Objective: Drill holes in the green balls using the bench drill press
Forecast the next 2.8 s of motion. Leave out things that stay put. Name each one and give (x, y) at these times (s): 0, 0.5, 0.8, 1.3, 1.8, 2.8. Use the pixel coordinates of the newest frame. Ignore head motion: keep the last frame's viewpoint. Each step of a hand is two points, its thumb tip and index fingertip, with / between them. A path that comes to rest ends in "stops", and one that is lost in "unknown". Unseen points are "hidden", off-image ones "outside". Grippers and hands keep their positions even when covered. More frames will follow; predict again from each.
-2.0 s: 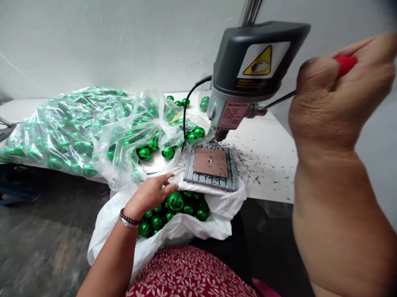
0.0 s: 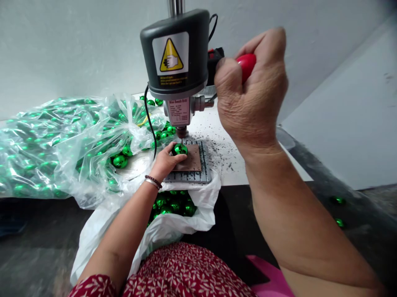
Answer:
drill press lever with red knob: (246, 66) (246, 69) (246, 73) (246, 89) (244, 103) (230, 133)
right hand: (226, 59)/(241, 64) (224, 63)/(238, 69) (229, 62)/(234, 73) (226, 83)/(230, 91) (224, 97)/(228, 100) (216, 127)/(220, 127)

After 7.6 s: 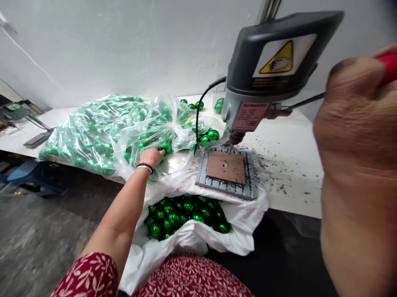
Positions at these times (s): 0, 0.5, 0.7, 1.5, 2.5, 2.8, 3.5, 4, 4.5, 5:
drill press lever with red knob: (388, 68) (387, 69) (391, 66) outside outside outside (377, 103) (362, 122) (339, 141) (322, 153)
shiny green ball: (158, 152) (188, 160) (200, 162) (221, 159) (228, 161) stops
left hand: (164, 153)/(159, 156) (187, 161)/(189, 157) (200, 160)/(199, 157) (228, 165)/(222, 156) (230, 170)/(225, 152) (234, 166)/(227, 155) stops
right hand: (377, 60)/(355, 61) (362, 61)/(354, 77) (359, 59)/(354, 66) (371, 41)/outside (354, 44)/outside (345, 48)/(395, 44) (347, 95)/(345, 101) (333, 113)/(338, 116) (316, 128)/(320, 132) (302, 141)/(308, 142)

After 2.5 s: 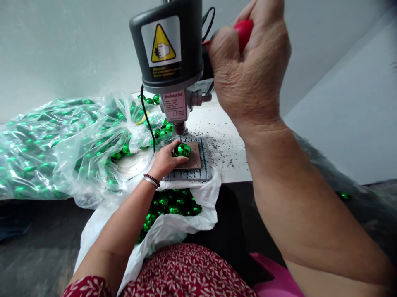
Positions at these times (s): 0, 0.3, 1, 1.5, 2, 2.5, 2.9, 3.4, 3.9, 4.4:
drill press lever with red knob: (243, 33) (244, 35) (243, 85) (238, 102) (232, 121) (226, 133) (244, 41) (245, 43) (240, 51) (241, 58)
shiny green ball: (182, 151) (183, 151) (183, 150) (183, 150) (183, 150) (184, 151) (178, 157) (155, 183) (145, 192) (146, 200)
left hand: (186, 159)/(181, 143) (188, 155)/(183, 145) (187, 155)/(184, 145) (187, 155)/(183, 144) (187, 155)/(183, 145) (187, 155)/(182, 145) (184, 162)/(181, 152) (152, 184)/(155, 169) (136, 189)/(143, 177) (144, 204)/(145, 185)
right hand: (220, 35)/(243, 26) (217, 38)/(238, 34) (226, 81)/(226, 86) (221, 98)/(225, 100) (215, 112)/(221, 115) (212, 125)/(217, 125) (224, 40)/(229, 48) (223, 46)/(226, 50) (223, 34)/(224, 57) (230, 61)/(231, 70)

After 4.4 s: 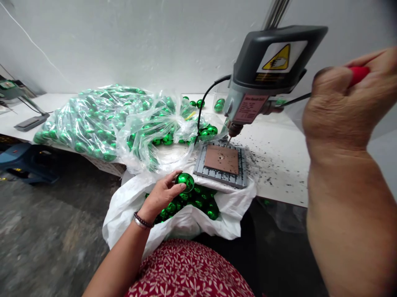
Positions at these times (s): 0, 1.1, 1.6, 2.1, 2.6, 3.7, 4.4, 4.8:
drill press lever with red knob: (358, 75) (355, 78) (356, 78) (357, 77) (361, 77) (359, 77) (354, 89) (341, 108)
shiny green ball: hidden (152, 161) (173, 143) (205, 149) (213, 148) (223, 153) stops
left hand: (185, 185)/(183, 171) (152, 166)/(152, 165) (175, 139)/(172, 135) (212, 150)/(207, 147) (220, 150)/(215, 142) (230, 159)/(225, 147) stops
right hand: (339, 76)/(342, 83) (335, 76)/(326, 69) (338, 72)/(328, 77) (338, 69)/(338, 74) (350, 64)/(346, 75) (329, 70)/(345, 75) (325, 82)/(336, 86) (318, 103)/(320, 106)

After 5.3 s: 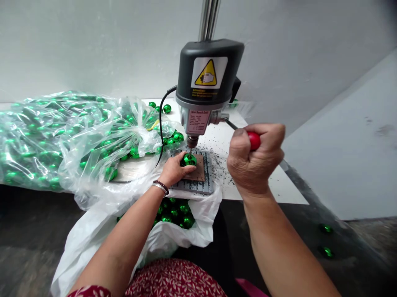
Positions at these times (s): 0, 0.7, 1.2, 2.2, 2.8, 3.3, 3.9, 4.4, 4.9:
drill press lever with red knob: (252, 140) (242, 154) (272, 87) (274, 89) (272, 87) (271, 87) (272, 93) (265, 119) (256, 135)
shiny green ball: (189, 161) (189, 161) (180, 176) hidden hidden hidden hidden hidden hidden
shiny green ball: (135, 153) (135, 153) (135, 153) (139, 156) (177, 160) (183, 159) (189, 161) stops
left hand: (194, 168)/(190, 156) (194, 167)/(190, 157) (182, 188)/(183, 170) (141, 162)/(140, 154) (182, 160)/(177, 156) (188, 162)/(180, 152) (195, 168)/(191, 154) stops
right hand: (240, 131)/(243, 134) (231, 144)/(235, 145) (253, 82)/(255, 88) (252, 83)/(254, 87) (247, 84)/(261, 86) (245, 82)/(266, 84) (252, 86)/(262, 90) (247, 111)/(254, 115) (243, 128)/(245, 131)

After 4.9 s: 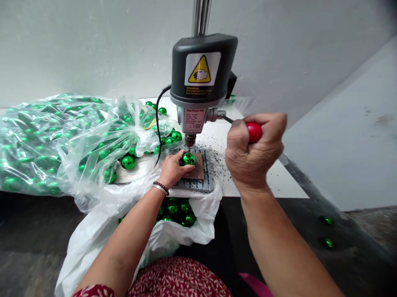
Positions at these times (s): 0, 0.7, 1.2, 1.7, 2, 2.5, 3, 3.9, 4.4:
drill press lever with red knob: (253, 132) (263, 99) (267, 84) (269, 88) (268, 91) (266, 92) (266, 92) (261, 116) (253, 132)
shiny green ball: (189, 160) (186, 160) (161, 204) hidden hidden hidden hidden hidden hidden
shiny green ball: (128, 162) (128, 162) (128, 162) (130, 159) (136, 159) (172, 163) (183, 158) (187, 160) (188, 160)
left hand: (192, 167)/(187, 153) (193, 167)/(187, 156) (163, 212)/(169, 189) (131, 160)/(128, 158) (142, 162)/(138, 154) (175, 161)/(173, 154) (188, 161)/(184, 153) (194, 166)/(188, 153) (194, 167)/(188, 152)
right hand: (239, 125)/(242, 128) (241, 97)/(245, 104) (249, 80)/(252, 86) (248, 83)/(248, 90) (247, 85)/(250, 93) (245, 84)/(255, 90) (244, 84)/(261, 88) (245, 108)/(250, 112) (241, 122)/(244, 127)

